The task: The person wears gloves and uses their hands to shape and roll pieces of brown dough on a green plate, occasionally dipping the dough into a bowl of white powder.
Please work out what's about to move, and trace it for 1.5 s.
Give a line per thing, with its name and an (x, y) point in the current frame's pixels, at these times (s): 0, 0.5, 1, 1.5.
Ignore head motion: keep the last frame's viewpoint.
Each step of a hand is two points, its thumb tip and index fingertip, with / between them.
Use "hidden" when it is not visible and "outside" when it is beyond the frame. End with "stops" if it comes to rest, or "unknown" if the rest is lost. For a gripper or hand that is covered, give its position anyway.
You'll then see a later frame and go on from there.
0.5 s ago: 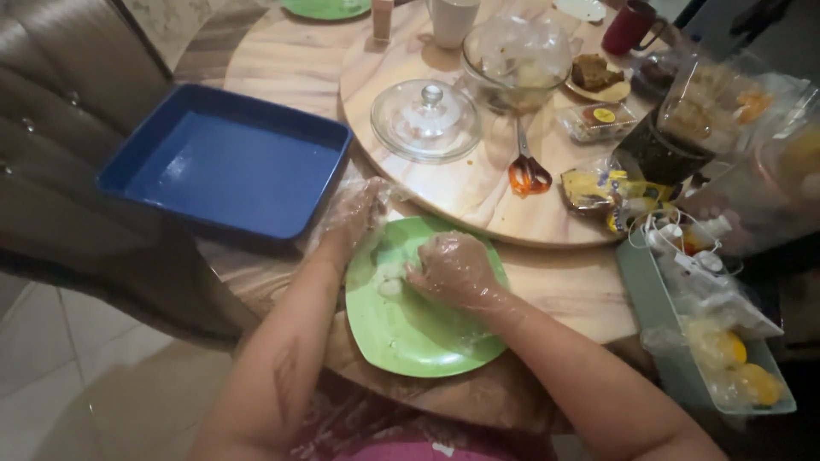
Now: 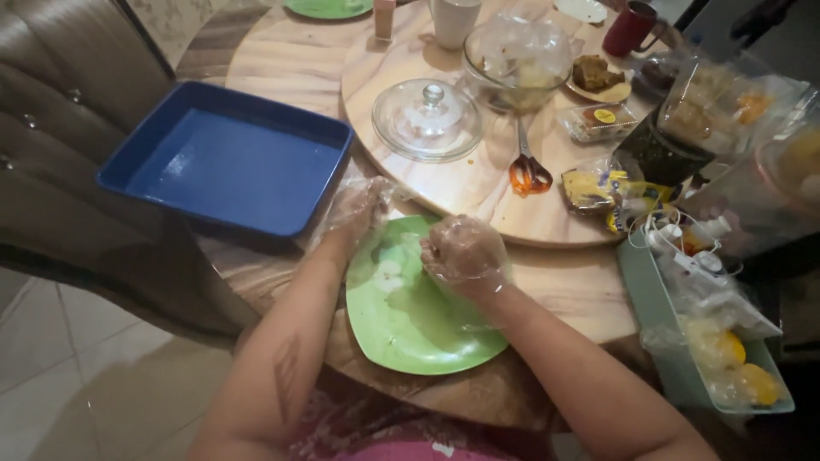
right hand: (421, 249)/(439, 255) (424, 259)/(442, 269) (426, 251)/(446, 264) (410, 264)/(437, 262)

